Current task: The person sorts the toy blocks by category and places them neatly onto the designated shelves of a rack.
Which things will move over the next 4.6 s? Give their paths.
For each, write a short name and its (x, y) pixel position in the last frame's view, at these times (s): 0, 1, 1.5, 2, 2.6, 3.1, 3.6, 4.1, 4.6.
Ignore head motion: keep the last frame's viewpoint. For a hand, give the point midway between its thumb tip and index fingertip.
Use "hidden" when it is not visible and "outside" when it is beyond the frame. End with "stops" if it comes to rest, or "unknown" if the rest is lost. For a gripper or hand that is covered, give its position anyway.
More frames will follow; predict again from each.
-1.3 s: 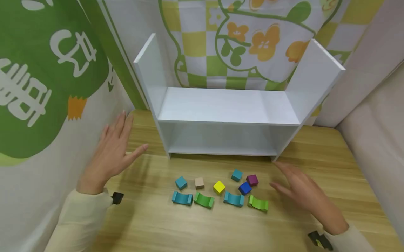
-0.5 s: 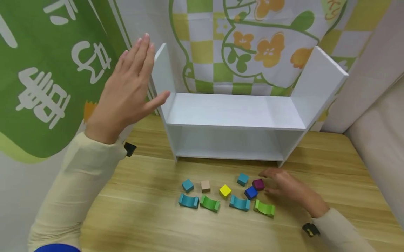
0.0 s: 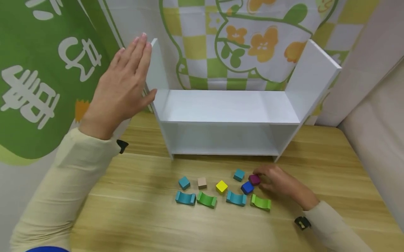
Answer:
purple cube: (254, 179) (254, 179) (258, 175) (266, 163) (277, 136) (283, 115) stops
right hand: (250, 178) (250, 178) (254, 174) (262, 162) (273, 137) (278, 118) stops

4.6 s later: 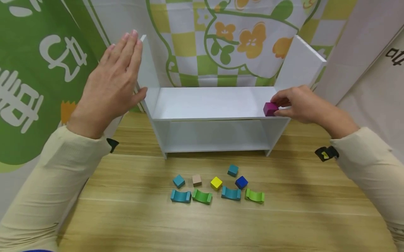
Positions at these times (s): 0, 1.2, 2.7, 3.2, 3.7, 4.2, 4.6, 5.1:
dark blue cube: (241, 182) (241, 182) (241, 182) (241, 182) (240, 180) (242, 170) (246, 153) (252, 116)
right hand: (266, 111) (250, 141) (235, 180) (235, 181) (234, 179) (236, 171) (240, 154) (247, 117)

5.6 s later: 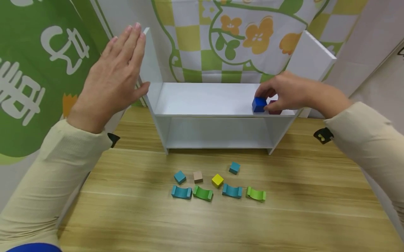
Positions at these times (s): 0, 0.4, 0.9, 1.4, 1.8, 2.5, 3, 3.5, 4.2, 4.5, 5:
teal cube: (234, 168) (234, 168) (234, 168) (234, 168) (234, 168) (234, 168) (234, 168) (235, 166) (236, 164) (237, 162) (239, 149)
right hand: (253, 106) (251, 107) (251, 106) (245, 112) (235, 138) (231, 160) (228, 167) (228, 168) (228, 165) (230, 163) (232, 152)

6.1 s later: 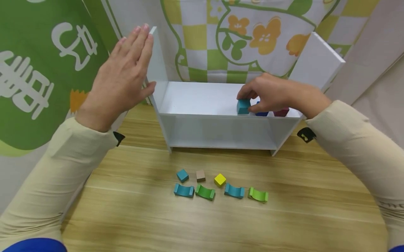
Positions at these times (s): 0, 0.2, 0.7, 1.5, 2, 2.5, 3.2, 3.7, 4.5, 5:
yellow cube: (220, 181) (220, 181) (220, 181) (220, 181) (220, 181) (220, 181) (220, 181) (220, 179) (220, 170) (220, 149)
right hand: (237, 106) (237, 107) (236, 107) (226, 123) (218, 155) (215, 173) (213, 179) (213, 180) (214, 174) (214, 151)

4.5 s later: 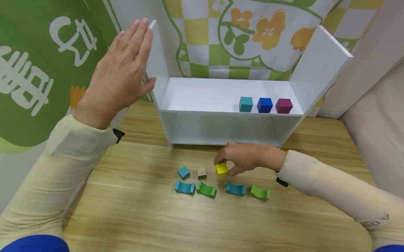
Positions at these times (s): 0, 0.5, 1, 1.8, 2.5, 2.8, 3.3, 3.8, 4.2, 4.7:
yellow cube: (221, 168) (221, 147) (219, 117) (226, 103) (226, 104) (225, 104) stops
right hand: (215, 172) (215, 149) (216, 117) (220, 104) (221, 106) (220, 105) (211, 104) (198, 139) (196, 161) (194, 170)

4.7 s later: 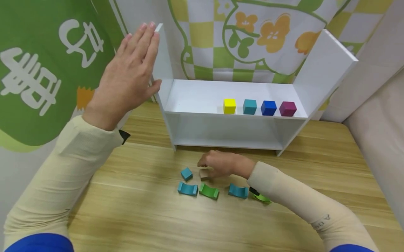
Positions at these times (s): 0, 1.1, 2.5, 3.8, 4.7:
plain wooden cube: (204, 174) (207, 170) (209, 109) (207, 105) (207, 105)
right hand: (197, 171) (202, 172) (203, 111) (202, 106) (184, 148)

